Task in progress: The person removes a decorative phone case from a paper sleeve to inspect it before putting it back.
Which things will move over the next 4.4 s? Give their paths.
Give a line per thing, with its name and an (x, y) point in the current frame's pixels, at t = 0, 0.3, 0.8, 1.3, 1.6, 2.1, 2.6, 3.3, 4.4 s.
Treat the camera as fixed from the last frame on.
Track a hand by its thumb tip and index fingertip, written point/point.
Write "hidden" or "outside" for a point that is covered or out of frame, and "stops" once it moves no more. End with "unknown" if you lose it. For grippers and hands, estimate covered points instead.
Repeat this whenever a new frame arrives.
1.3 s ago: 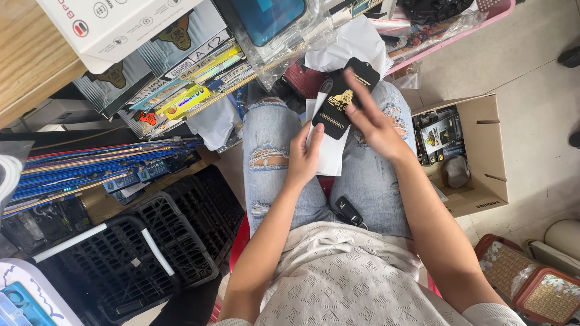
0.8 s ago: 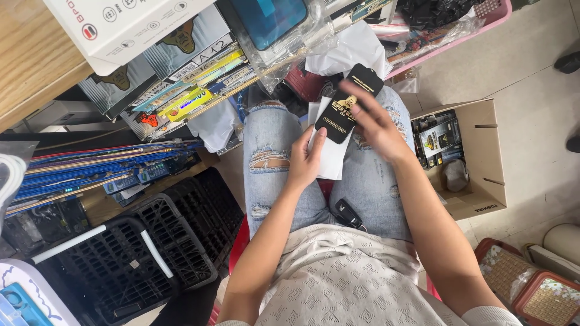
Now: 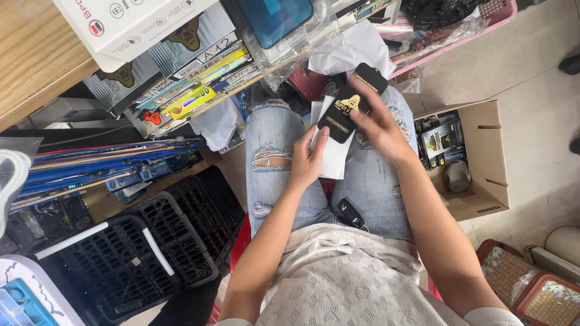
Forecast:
black screen protector with gold logo: (352, 103) (346, 100) (339, 96) (347, 101) (336, 94) (337, 94) (348, 101) (354, 104) (346, 100)
left hand: (330, 128)/(337, 132) (323, 125)/(335, 129) (318, 124)/(325, 138) (326, 125)/(336, 137) (313, 122)/(322, 133) (314, 122)/(322, 136) (327, 124)/(335, 137) (329, 132)/(335, 132) (323, 122)/(336, 131)
right hand: (352, 112)/(350, 78) (349, 108)/(351, 70) (336, 132)/(322, 122) (360, 100)/(366, 66) (335, 132)/(321, 125) (341, 131)/(329, 124) (353, 108)/(363, 67) (358, 100)/(370, 63) (352, 109)/(344, 83)

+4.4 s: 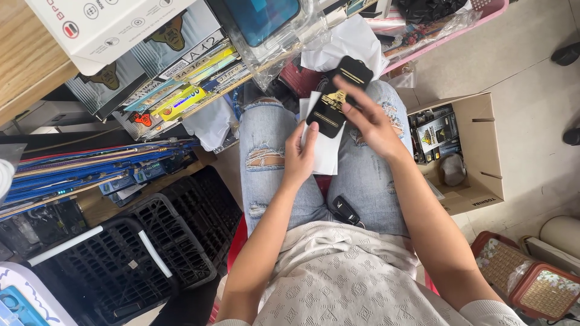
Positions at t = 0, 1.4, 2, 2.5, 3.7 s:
black screen protector with gold logo: (339, 97) (326, 89) (341, 98) stops
left hand: (316, 120)/(329, 129) (307, 120)/(317, 130) (322, 124)/(331, 132) stops
right hand: (345, 106)/(336, 79) (329, 131)/(318, 135) (341, 110)/(337, 76) (354, 96)/(360, 59) (339, 114)/(326, 98)

